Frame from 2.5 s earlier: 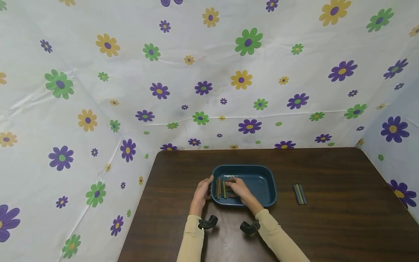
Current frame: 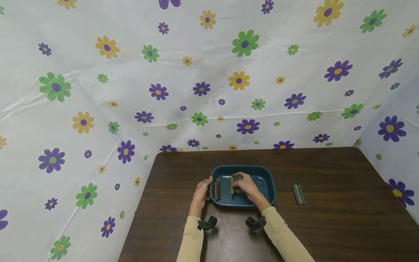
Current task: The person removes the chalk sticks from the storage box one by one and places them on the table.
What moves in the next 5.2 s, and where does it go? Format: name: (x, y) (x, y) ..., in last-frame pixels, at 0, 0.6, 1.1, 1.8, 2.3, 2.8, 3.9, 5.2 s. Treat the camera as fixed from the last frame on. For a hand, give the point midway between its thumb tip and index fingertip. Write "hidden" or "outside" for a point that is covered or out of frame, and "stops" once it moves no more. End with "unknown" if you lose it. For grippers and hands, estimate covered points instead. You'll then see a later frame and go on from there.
yellow-green chalk stick: (232, 185) (248, 179) (261, 178) (275, 178) (286, 180) (297, 185) (305, 192) (303, 194)
right hand: (232, 182) (248, 175) (263, 173) (276, 173) (287, 174) (298, 180) (309, 190) (302, 176)

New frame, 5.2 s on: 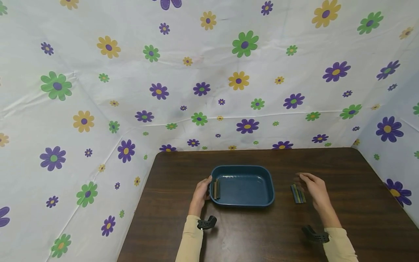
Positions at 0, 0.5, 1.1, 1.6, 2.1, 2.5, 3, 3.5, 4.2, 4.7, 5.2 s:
dark chalk stick: (219, 190) (219, 190) (219, 190) (219, 190) (219, 190) (219, 190) (219, 190) (218, 189) (218, 188) (218, 189) (226, 184)
right hand: (301, 175) (286, 172) (259, 175) (239, 180) (227, 183) (224, 183) (220, 182) (218, 185) (216, 186) (218, 185) (226, 179)

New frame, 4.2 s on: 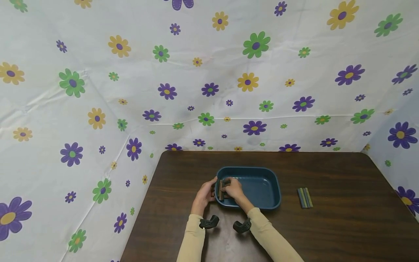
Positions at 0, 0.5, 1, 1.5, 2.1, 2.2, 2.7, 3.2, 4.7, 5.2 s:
dark chalk stick: (223, 189) (224, 189) (232, 185) (247, 181) (270, 180) (275, 179) (296, 182) (307, 187) (313, 198) (313, 198)
right hand: (222, 187) (223, 186) (231, 180) (247, 175) (272, 173) (277, 173) (298, 176) (307, 182) (323, 189) (318, 176)

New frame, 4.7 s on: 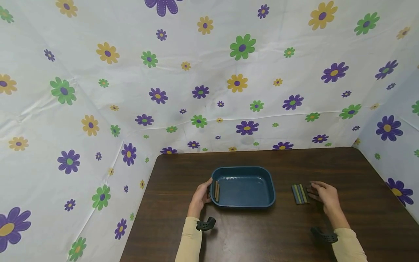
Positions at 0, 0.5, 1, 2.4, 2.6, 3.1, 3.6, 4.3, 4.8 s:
right hand: (315, 185) (309, 172) (289, 167) (237, 177) (235, 178) (226, 182) (221, 184) (217, 188) (220, 187)

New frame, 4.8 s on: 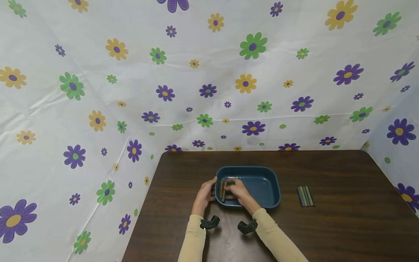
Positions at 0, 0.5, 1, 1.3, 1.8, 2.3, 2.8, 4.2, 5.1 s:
brown chalk stick: (224, 191) (226, 189) (233, 185) (239, 183) (248, 180) (259, 180) (271, 181) (314, 194) (314, 197)
right hand: (224, 187) (227, 184) (234, 180) (239, 177) (248, 174) (260, 173) (271, 174) (314, 188) (325, 189)

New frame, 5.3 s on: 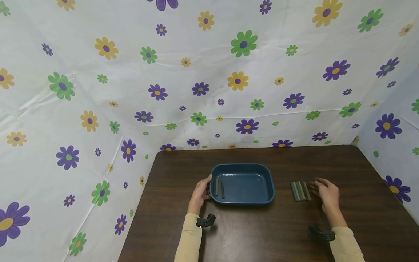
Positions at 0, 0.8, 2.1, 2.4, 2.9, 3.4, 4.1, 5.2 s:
right hand: (319, 182) (299, 171) (242, 177) (228, 178) (224, 181) (220, 181) (216, 184) (220, 180)

